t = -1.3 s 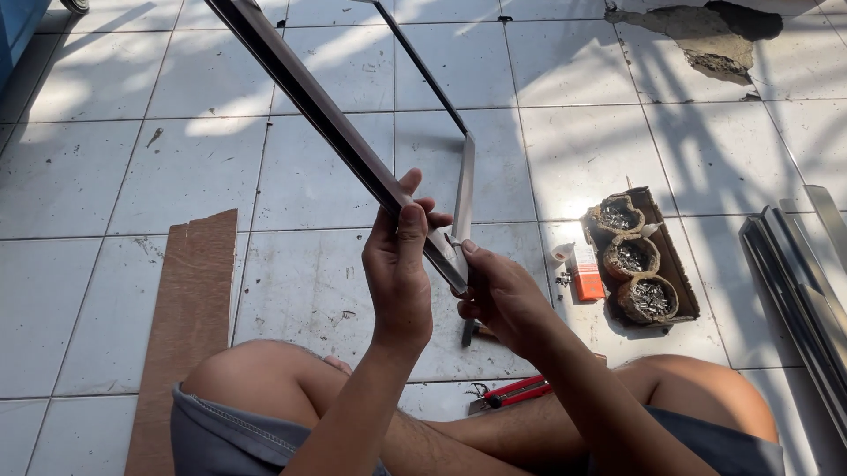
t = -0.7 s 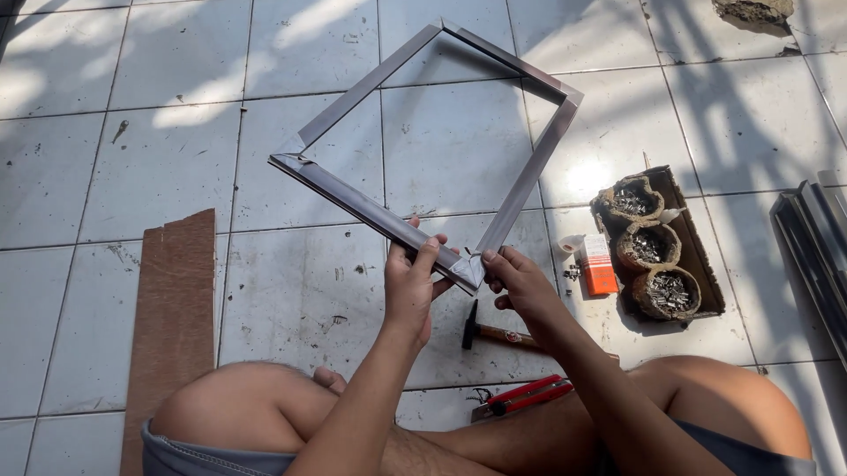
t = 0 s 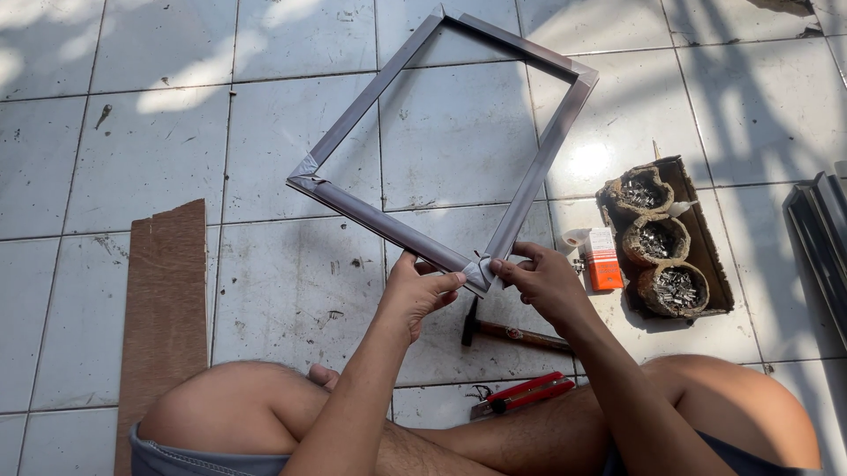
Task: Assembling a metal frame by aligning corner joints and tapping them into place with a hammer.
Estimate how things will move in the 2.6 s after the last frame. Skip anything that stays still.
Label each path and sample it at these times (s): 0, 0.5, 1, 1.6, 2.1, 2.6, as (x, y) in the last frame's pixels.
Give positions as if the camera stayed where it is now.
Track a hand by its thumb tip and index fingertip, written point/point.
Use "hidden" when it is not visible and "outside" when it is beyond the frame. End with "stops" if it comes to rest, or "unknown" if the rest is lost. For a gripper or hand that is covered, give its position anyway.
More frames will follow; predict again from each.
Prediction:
rectangular metal frame: (447, 143) (446, 144) (445, 149) (400, 181) (29, 356) outside
left hand: (462, 281)/(432, 253) (457, 270)/(429, 255) (434, 248)/(433, 257) (323, 263)/(340, 259) outside outside
right hand: (493, 263)/(506, 256) (501, 253)/(515, 244) (482, 258)/(478, 281) (481, 231)/(459, 218) (245, 280)/(241, 261) outside/(51, 435)

